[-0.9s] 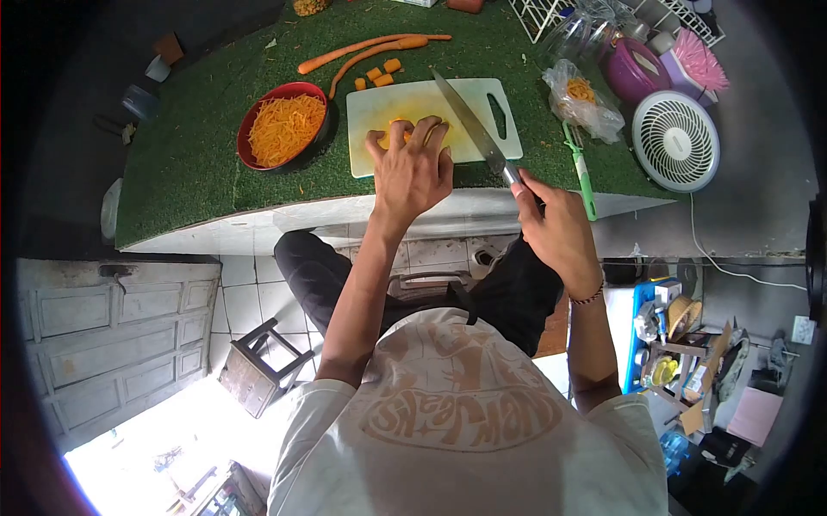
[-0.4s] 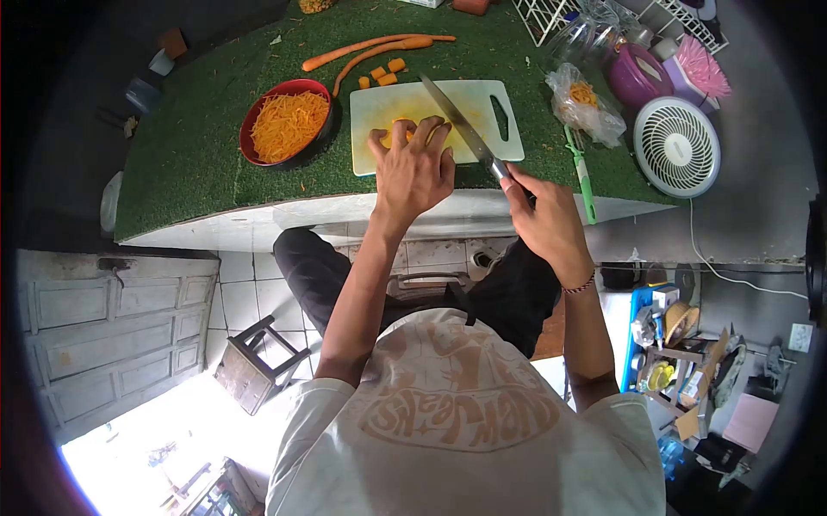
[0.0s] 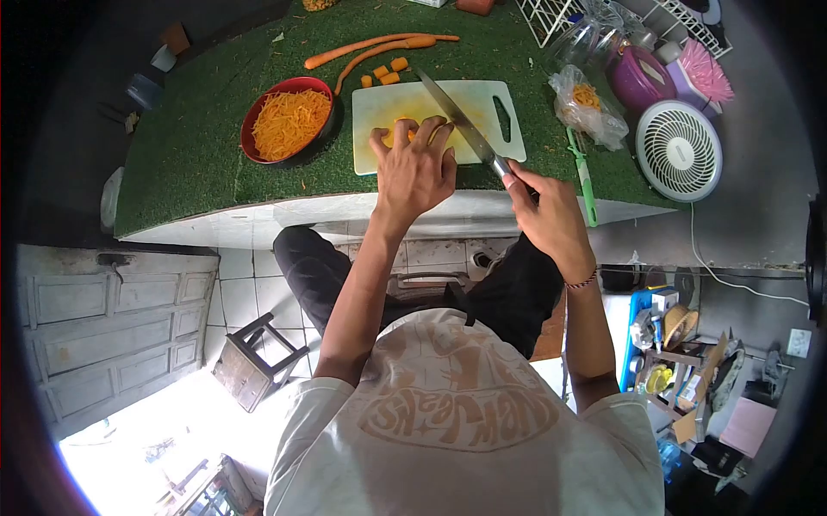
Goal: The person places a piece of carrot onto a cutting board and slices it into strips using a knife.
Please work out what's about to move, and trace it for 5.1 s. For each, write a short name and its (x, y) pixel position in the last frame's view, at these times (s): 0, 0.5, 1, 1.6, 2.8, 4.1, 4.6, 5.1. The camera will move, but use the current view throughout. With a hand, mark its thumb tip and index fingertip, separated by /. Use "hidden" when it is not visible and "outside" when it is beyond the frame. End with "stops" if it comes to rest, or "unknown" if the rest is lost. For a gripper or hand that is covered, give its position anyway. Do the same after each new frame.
left hand: (444, 152)/(449, 126) (444, 153)/(449, 127) (445, 155)/(456, 131) (444, 154)/(448, 142) (404, 137)/(399, 128) (454, 160)/(457, 145) stops
right hand: (505, 180)/(509, 166) (494, 170)/(495, 163) (503, 184)/(500, 200) (501, 178)/(503, 188) (502, 180)/(501, 184) (489, 177)/(491, 184) (490, 175)/(491, 176) (490, 177)/(491, 175)

